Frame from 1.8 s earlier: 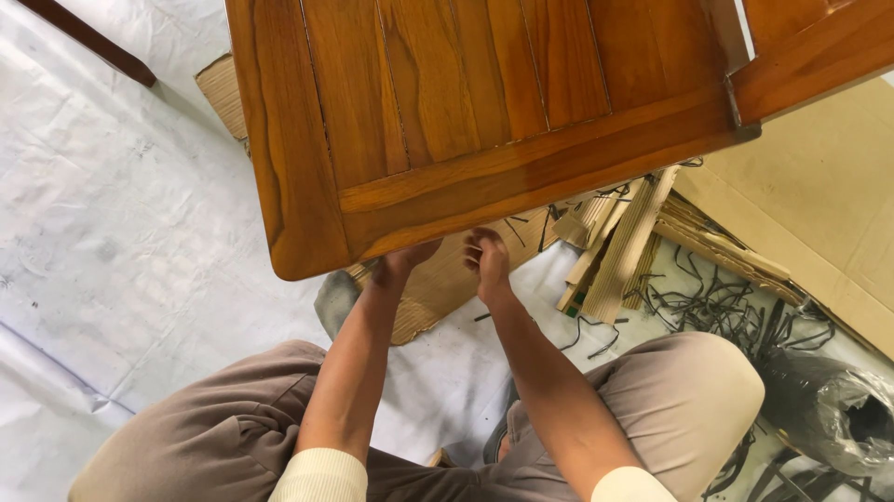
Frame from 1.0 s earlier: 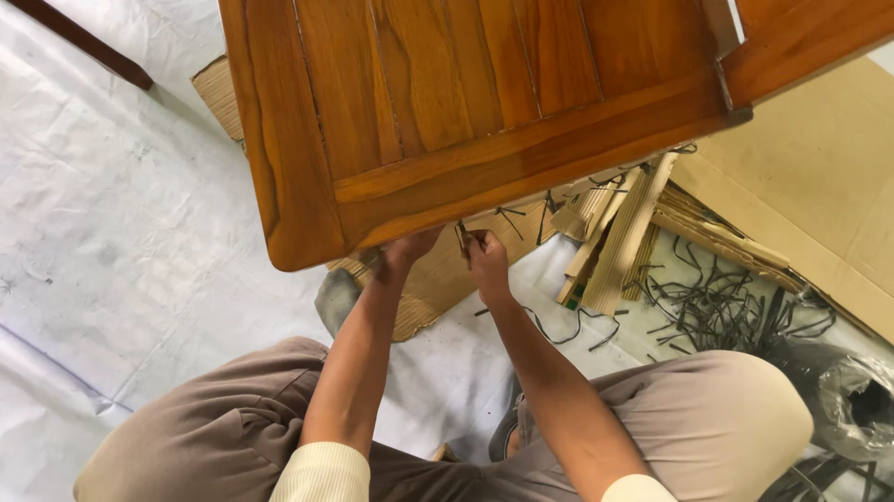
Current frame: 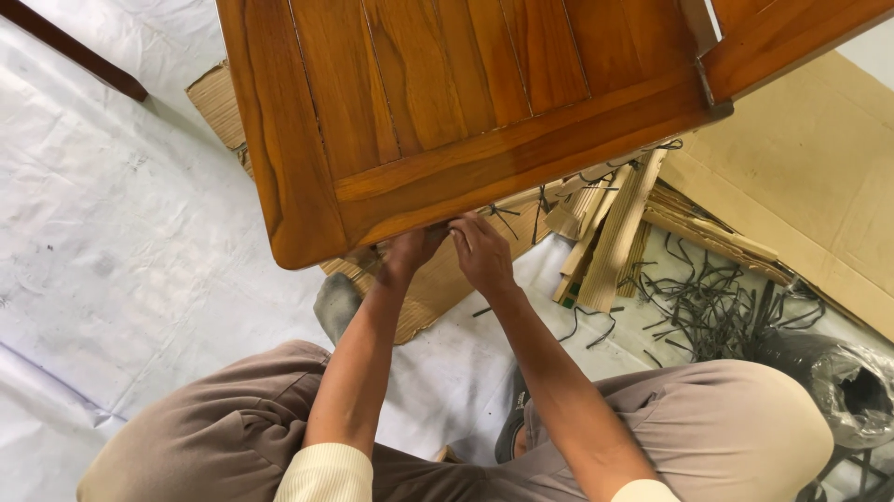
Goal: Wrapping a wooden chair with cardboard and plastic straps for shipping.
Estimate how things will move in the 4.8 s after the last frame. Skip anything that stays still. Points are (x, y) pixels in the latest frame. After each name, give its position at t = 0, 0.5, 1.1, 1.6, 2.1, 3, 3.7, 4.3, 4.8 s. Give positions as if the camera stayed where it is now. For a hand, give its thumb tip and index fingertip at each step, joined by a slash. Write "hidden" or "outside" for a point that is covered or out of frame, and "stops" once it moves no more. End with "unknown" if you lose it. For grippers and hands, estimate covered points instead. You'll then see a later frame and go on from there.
right hand: (453, 232)/(453, 225) (467, 217)/(472, 220) (463, 219)/(458, 224) (466, 216)/(463, 225) (470, 220)/(470, 228) (466, 222)/(458, 221) (462, 219)/(460, 227) stops

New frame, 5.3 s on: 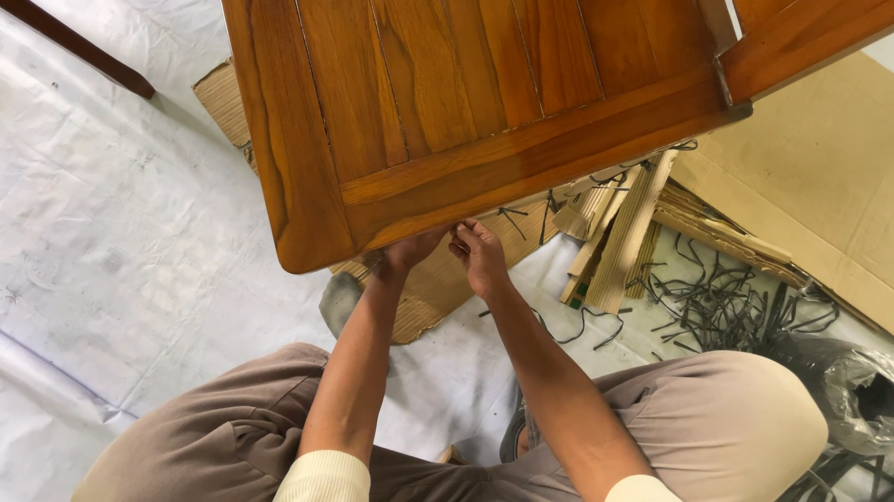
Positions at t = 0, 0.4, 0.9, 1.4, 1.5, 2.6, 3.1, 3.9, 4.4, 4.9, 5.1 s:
black plastic strap: (619, 329) (619, 329) (619, 329) (619, 329) (619, 329) (619, 329) (618, 351) (612, 325) (575, 326) stops
left hand: (448, 222)/(450, 217) (444, 226)/(442, 216) (439, 223)/(431, 208) (455, 216)/(446, 204) (457, 218)/(440, 200) (572, 332)/(579, 323) (590, 356)/(597, 344) (618, 321)/(608, 319) (591, 280)/(595, 296) (594, 282)/(594, 302) (588, 285)/(594, 308)
right hand: (460, 226)/(455, 224) (461, 235)/(457, 236) (467, 247)/(469, 251) (473, 255)/(477, 258) (476, 259)/(482, 261) (581, 336)/(582, 335) (607, 359)/(622, 353) (639, 330)/(633, 323) (590, 349)/(588, 373) (602, 326)/(598, 326) (596, 314)/(580, 309)

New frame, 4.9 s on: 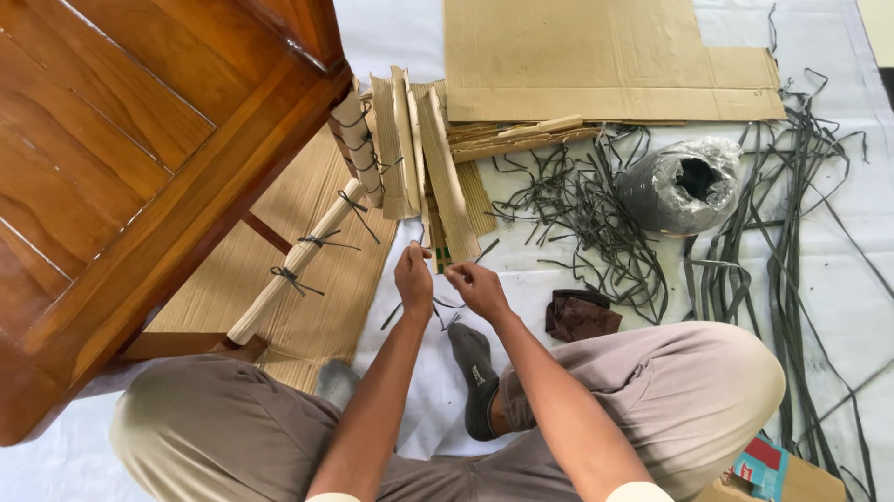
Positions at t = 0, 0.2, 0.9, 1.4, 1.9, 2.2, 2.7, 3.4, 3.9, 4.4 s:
black plastic strap: (430, 286) (435, 289) (361, 311) (301, 353) (328, 343) (321, 331) (303, 331) (288, 321) (249, 323) (244, 304)
left hand: (412, 244)/(428, 258) (410, 249)/(428, 263) (308, 283)/(329, 292) (224, 352)/(247, 349) (208, 358)/(205, 351) (235, 339)/(218, 324) (251, 301)/(239, 294) (231, 299)/(225, 298) (211, 331)/(207, 329) (226, 327)/(224, 328)
right hand: (446, 273)/(449, 274) (433, 267)/(424, 270) (366, 316)/(372, 320) (313, 357)/(326, 362) (323, 351)/(331, 354) (311, 338)/(316, 342) (268, 316)/(264, 317) (267, 320)/(263, 320) (242, 333)/(246, 333) (214, 291)/(230, 290)

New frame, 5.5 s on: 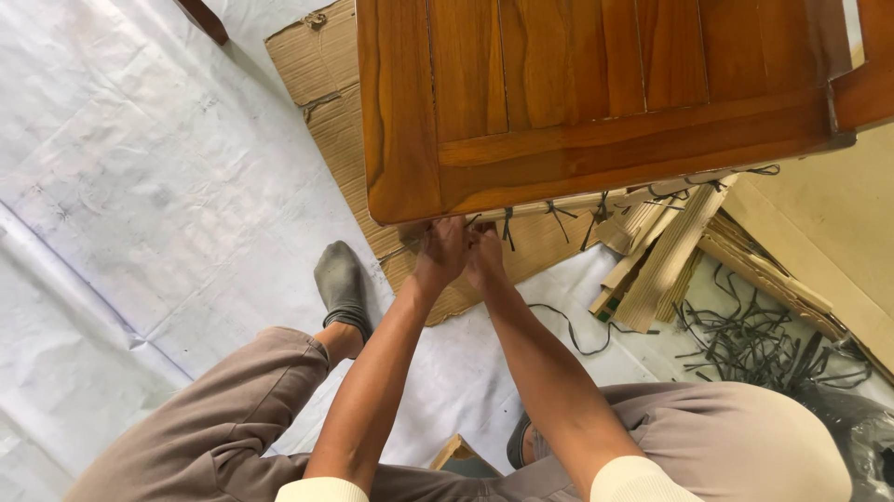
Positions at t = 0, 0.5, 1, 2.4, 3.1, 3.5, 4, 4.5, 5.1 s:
left hand: (466, 234)/(464, 215) (466, 228)/(462, 209) (468, 210)/(466, 209) (464, 216)/(465, 212) (461, 222)/(465, 219) (466, 220)/(465, 219) stops
right hand: (465, 227)/(465, 215) (464, 225)/(459, 216) (466, 233)/(460, 233) (473, 248)/(471, 240) (473, 229)/(474, 226) (476, 217)/(478, 219) (477, 214)/(476, 216) (473, 225)/(474, 213) (476, 224)/(476, 224)

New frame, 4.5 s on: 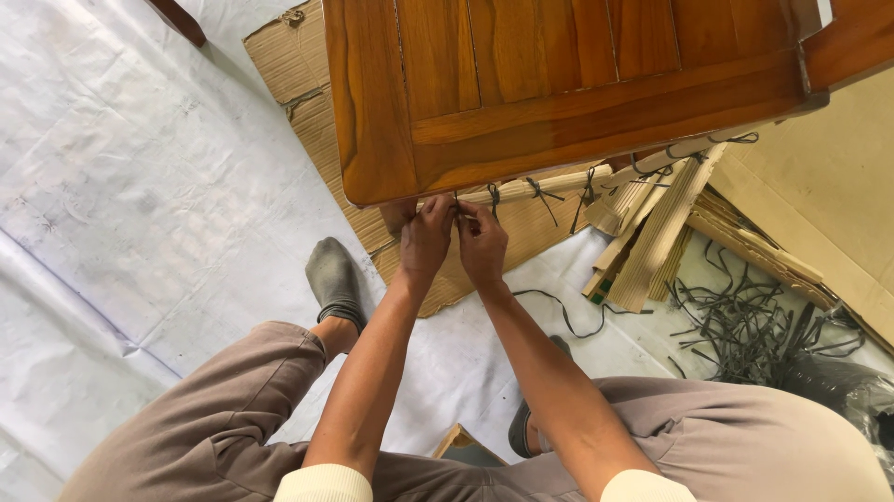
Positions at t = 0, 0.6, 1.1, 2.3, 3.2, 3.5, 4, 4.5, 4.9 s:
left hand: (454, 208)/(451, 207) (454, 209)/(452, 207) (453, 211)/(453, 205) (454, 211)/(450, 207) (443, 202)/(440, 202) (444, 202)/(442, 206) (445, 203)/(440, 206) (439, 203)/(434, 200) (437, 202)/(430, 202)
right hand: (461, 214)/(460, 202) (463, 214)/(464, 214) (463, 208)/(465, 208) (465, 212)/(455, 213) (460, 220)/(461, 211) (456, 216)/(454, 203) (454, 217)/(457, 222) (456, 225)/(458, 230) (454, 229)/(452, 237)

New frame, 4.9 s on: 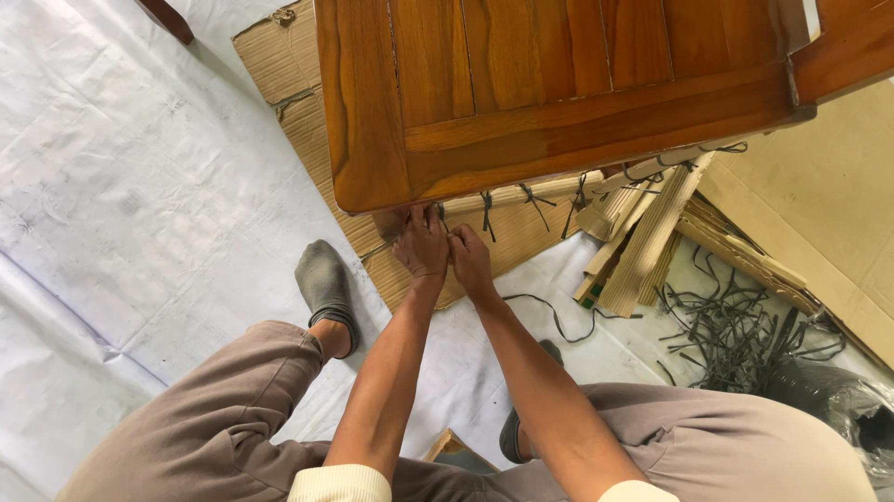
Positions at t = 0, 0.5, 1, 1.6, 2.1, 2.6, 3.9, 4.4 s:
left hand: (434, 208)/(427, 207) (434, 209)/(430, 207) (440, 207)/(438, 203) (440, 207)/(438, 203) (446, 218)/(444, 217) stops
right hand: (451, 234)/(449, 242) (453, 224)/(451, 223) (452, 227)/(454, 229) (457, 224)/(452, 223) (451, 218)/(443, 211) stops

